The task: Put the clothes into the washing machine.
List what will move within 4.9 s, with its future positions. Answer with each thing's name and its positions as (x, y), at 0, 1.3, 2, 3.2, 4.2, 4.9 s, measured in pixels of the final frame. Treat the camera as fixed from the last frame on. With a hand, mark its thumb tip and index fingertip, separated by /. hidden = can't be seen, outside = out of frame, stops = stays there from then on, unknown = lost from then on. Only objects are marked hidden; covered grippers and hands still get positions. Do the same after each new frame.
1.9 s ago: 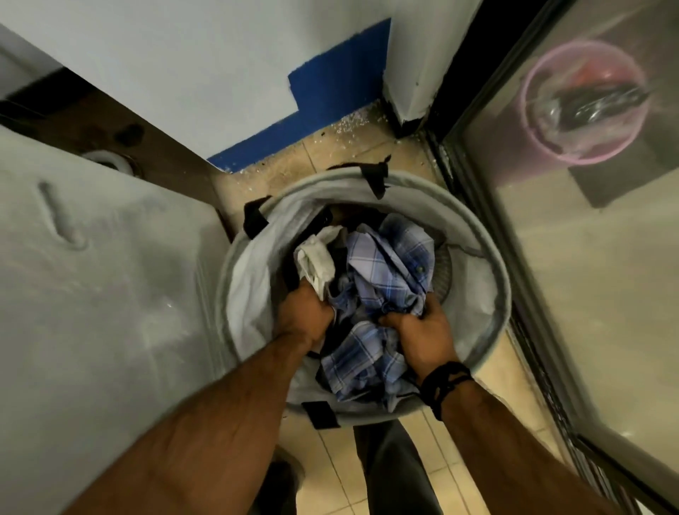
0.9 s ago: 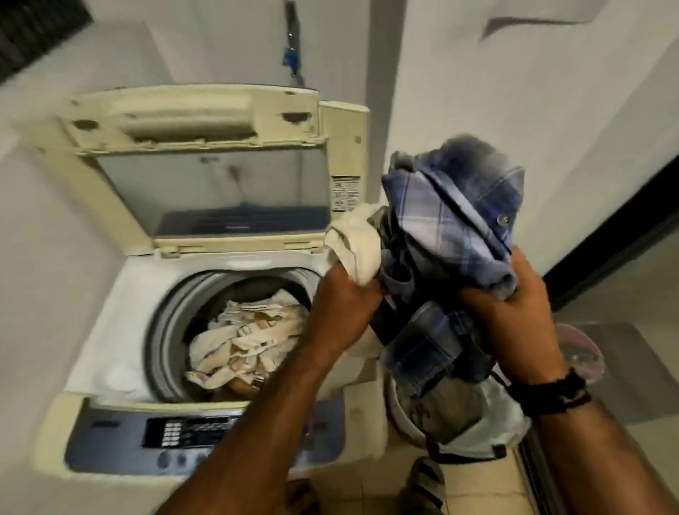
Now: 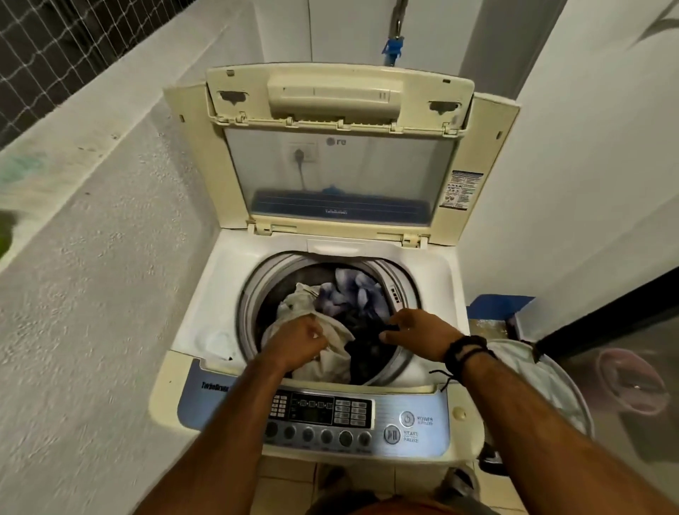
beige and olive clothes bundle: (481, 409) (481, 409) (477, 401) (482, 408) (531, 387) (567, 321)
left hand: (323, 342)/(321, 342) (508, 401)/(508, 408) (472, 403)/(446, 397) (481, 404)/(471, 400) (538, 388)/(536, 390) (589, 283)/(565, 273)
right hand: (381, 335)/(391, 330) (527, 398)/(529, 397) (468, 416)/(492, 403) (470, 423)/(488, 411) (513, 405)/(519, 387) (569, 326)/(558, 293)

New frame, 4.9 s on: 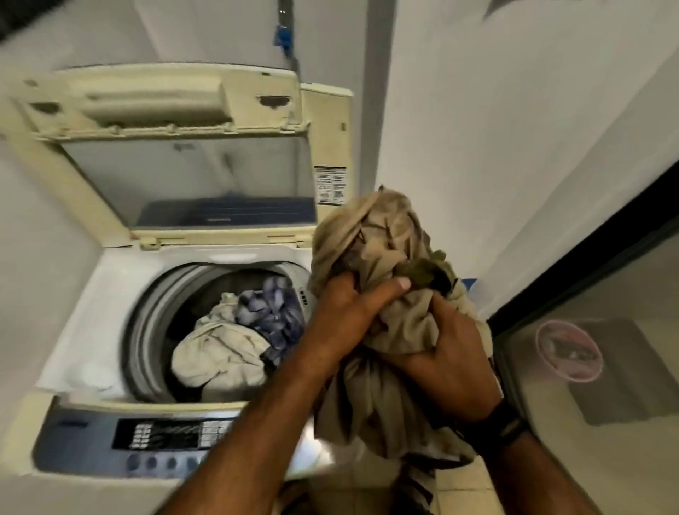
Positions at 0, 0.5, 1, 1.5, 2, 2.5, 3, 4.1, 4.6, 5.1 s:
beige and olive clothes bundle: (393, 319) (289, 313) (309, 315) (298, 327) (279, 320) (267, 324) (246, 322) (201, 328) (217, 331) (231, 334)
left hand: (406, 276)/(395, 267) (188, 297)/(176, 277) (231, 352)/(215, 321) (253, 373)/(258, 350) (239, 341)/(226, 251) (207, 370)/(190, 332) (213, 329)/(209, 293) (143, 270)/(154, 246) (234, 370)/(227, 327) (243, 385)/(247, 342)
right hand: (374, 327)/(390, 289) (182, 359)/(219, 306) (249, 380)/(252, 342) (298, 308)/(326, 251) (279, 293)/(285, 279) (275, 372)/(317, 302) (190, 318)/(187, 301) (169, 341)/(183, 318) (248, 342)/(248, 333) (274, 351)/(279, 350)

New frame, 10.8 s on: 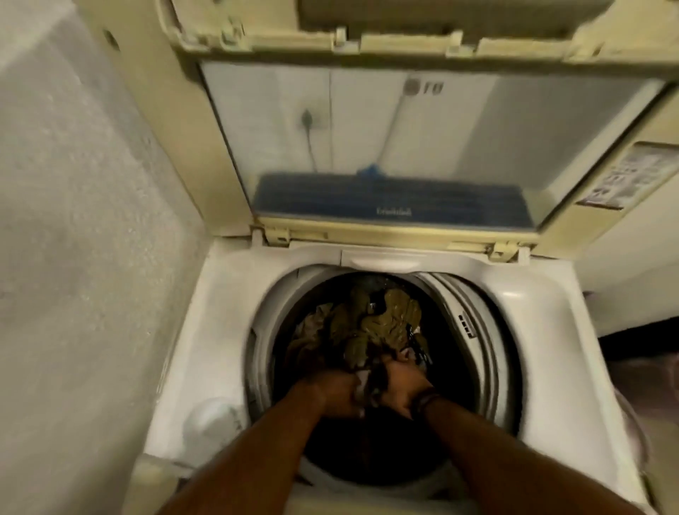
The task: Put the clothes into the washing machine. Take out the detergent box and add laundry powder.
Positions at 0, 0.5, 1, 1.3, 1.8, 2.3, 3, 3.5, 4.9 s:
beige and olive clothes bundle: (363, 356) (372, 392) stops
white detergent drawer: (387, 260) (387, 260) (387, 260) (387, 260) (383, 259) (381, 262) (384, 273) (384, 277) (382, 373)
left hand: (367, 411)/(367, 382) (357, 324)/(349, 316) (353, 268)/(359, 290) (360, 244)/(367, 271) (370, 243)/(375, 265) (367, 245)/(372, 273) (360, 257)/(378, 278) (351, 248)/(356, 267) (353, 352)/(346, 349)
right hand: (372, 395)/(379, 358) (415, 338)/(398, 359) (432, 279)/(411, 294) (433, 245)/(410, 271) (409, 250)/(397, 263) (404, 241)/(393, 267) (391, 269)/(386, 280) (417, 276)/(402, 292) (381, 422)/(389, 416)

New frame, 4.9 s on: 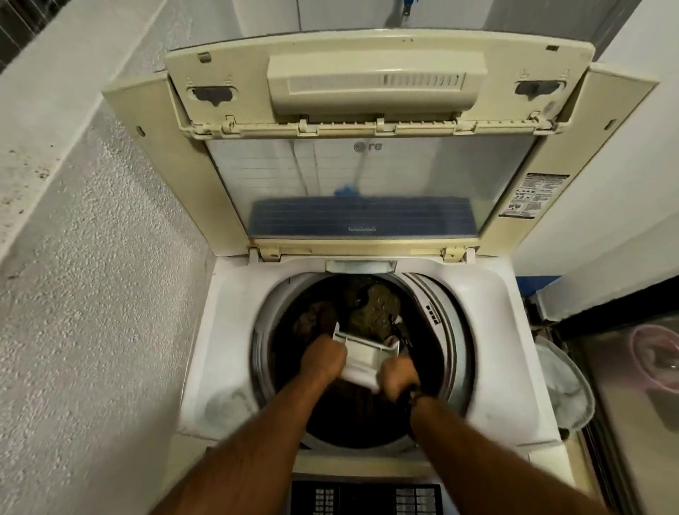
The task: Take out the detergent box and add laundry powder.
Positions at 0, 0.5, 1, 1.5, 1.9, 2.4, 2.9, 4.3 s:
white detergent drawer: (364, 359) (352, 352) (322, 351) (244, 375) (43, 338) outside outside hidden
left hand: (339, 344)/(334, 342) (326, 348)/(324, 341) (296, 363)/(297, 360) (235, 435)/(178, 421) (24, 490)/outside outside outside unknown
right hand: (361, 396)/(369, 392) (376, 343)/(383, 343) (351, 354)/(347, 334) (274, 359)/(274, 341) (107, 268)/(84, 267) outside outside unknown

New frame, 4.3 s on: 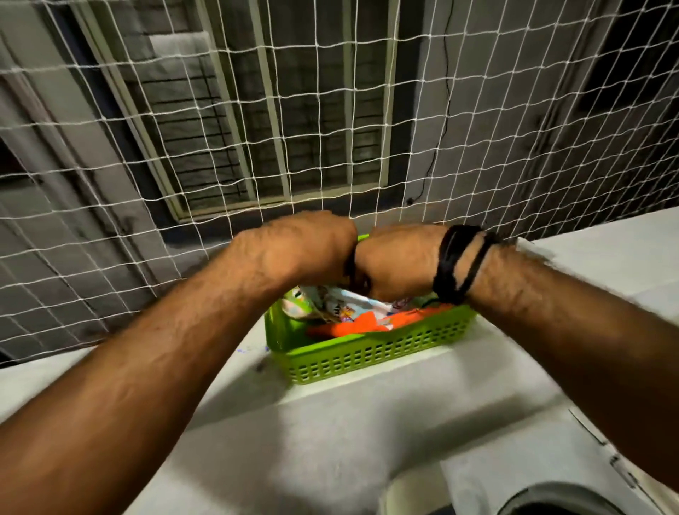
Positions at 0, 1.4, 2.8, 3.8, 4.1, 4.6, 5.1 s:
small detergent spoon: hidden hidden (409, 240) (553, 226) (545, 252) (546, 246) (490, 205)
colorful laundry powder bag: (339, 301) (348, 292) (361, 283) (370, 283) stops
left hand: (356, 265)/(343, 258) (334, 259)/(333, 264) (350, 247)/(352, 250) (372, 262)/(358, 265) (377, 261)/(381, 264) (369, 266)/(370, 268) (350, 244)/(354, 243)
right hand: (365, 288)/(379, 286) (350, 255)/(370, 270) (449, 211)/(436, 217) (598, 207)/(579, 213) (572, 227)/(562, 236) (568, 225)/(556, 230) (539, 177)/(519, 183)

